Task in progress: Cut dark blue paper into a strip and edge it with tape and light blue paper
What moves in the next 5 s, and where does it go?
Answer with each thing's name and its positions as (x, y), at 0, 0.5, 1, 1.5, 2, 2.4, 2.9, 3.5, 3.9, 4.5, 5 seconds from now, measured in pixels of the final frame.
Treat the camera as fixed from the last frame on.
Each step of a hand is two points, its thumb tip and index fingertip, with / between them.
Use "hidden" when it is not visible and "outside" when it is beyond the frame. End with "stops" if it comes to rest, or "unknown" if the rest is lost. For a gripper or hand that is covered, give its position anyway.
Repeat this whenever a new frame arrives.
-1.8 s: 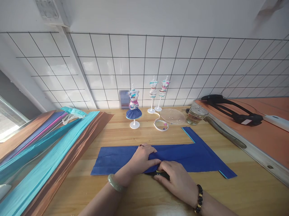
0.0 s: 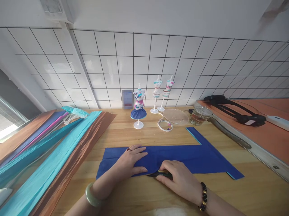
black thread snips: (159, 175) (160, 174) (160, 177) (155, 176) (155, 176) (153, 178) (152, 177) (153, 178) (151, 178) (149, 177) (149, 177)
right hand: (159, 176)/(161, 175) (159, 176)/(163, 176) (160, 178)/(163, 177) (155, 178)/(158, 176) (155, 178)/(159, 178) (153, 179)/(157, 178) (152, 179)/(155, 178) (153, 180)/(157, 179) (151, 180)/(155, 177) (147, 181)/(151, 178) (148, 180)/(151, 177)

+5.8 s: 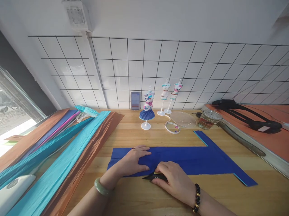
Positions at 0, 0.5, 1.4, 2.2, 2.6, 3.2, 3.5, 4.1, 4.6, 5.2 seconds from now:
black thread snips: (154, 177) (154, 176) (150, 177) (150, 178) (150, 179) (150, 179) (150, 179) (148, 177) stops
left hand: (149, 171)/(153, 153) (149, 171)/(153, 154) (150, 170)/(153, 154) (129, 169)/(128, 160) (126, 164)/(126, 159) (127, 159)/(127, 159) (126, 158)/(129, 158) (132, 177)/(133, 160) (132, 175)/(133, 161) (132, 173)/(133, 160)
right hand: (154, 180)/(157, 177) (153, 179)/(157, 178) (149, 180)/(152, 177) (149, 181)/(152, 179) (149, 182)/(152, 179) (149, 181)/(152, 179) (149, 182)/(153, 180) (147, 180)/(150, 178) stops

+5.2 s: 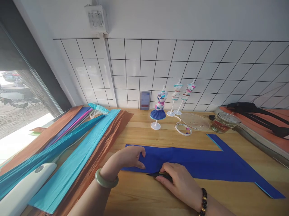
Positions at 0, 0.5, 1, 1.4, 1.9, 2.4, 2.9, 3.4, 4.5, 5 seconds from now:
black thread snips: (159, 175) (158, 175) (156, 174) (157, 175) (152, 174) (153, 174) (149, 174) (149, 174) (143, 174) (144, 173)
right hand: (158, 177)/(161, 177) (157, 177)/(160, 176) (155, 176)/(159, 177) (156, 177)/(159, 177) (151, 176)/(154, 176) (152, 176)/(155, 177) (148, 175)/(151, 176) (148, 176)/(151, 177) (143, 177)/(146, 177) (143, 174)/(146, 176)

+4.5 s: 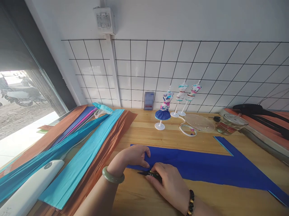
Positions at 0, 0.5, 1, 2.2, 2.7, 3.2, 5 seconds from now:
black thread snips: (149, 173) (150, 173) (147, 174) (143, 174) (139, 174) (139, 174) (203, 199)
wide dark blue paper sheet: (182, 164) (181, 164) (181, 164) (179, 164) (178, 165) (177, 165) (225, 165)
left hand: (148, 168)/(149, 158) (148, 169)/(149, 158) (147, 169)/(149, 158) (145, 167)/(149, 158) (144, 166)/(149, 159) (143, 165)/(149, 158) (155, 157)/(153, 151)
right hand: (149, 176)/(152, 176) (149, 174)/(152, 176) (146, 176)/(149, 176) (141, 175)/(144, 175) (139, 176)/(141, 174) (139, 176)/(141, 174) (208, 197)/(205, 191)

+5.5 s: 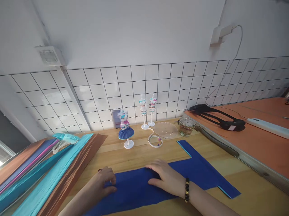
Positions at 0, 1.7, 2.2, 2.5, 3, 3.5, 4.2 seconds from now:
wide dark blue paper sheet: (151, 185) outside outside outside outside stops
narrow dark blue paper strip: hidden hidden hidden hidden (166, 202) (157, 195) (148, 196)
left hand: (116, 188)/(113, 188) outside unknown

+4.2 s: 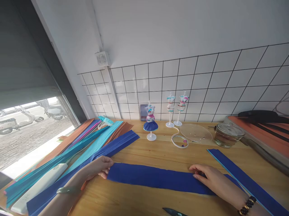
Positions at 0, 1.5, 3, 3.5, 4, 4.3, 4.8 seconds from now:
narrow dark blue paper strip: (165, 179) (165, 173) (161, 165) stops
left hand: (116, 163)/(111, 169) (142, 189)/(146, 171) (127, 182)/(126, 164) (126, 180)/(121, 163) (126, 178)/(120, 163) stops
right hand: (194, 175)/(190, 174) (201, 202)/(193, 177) unknown

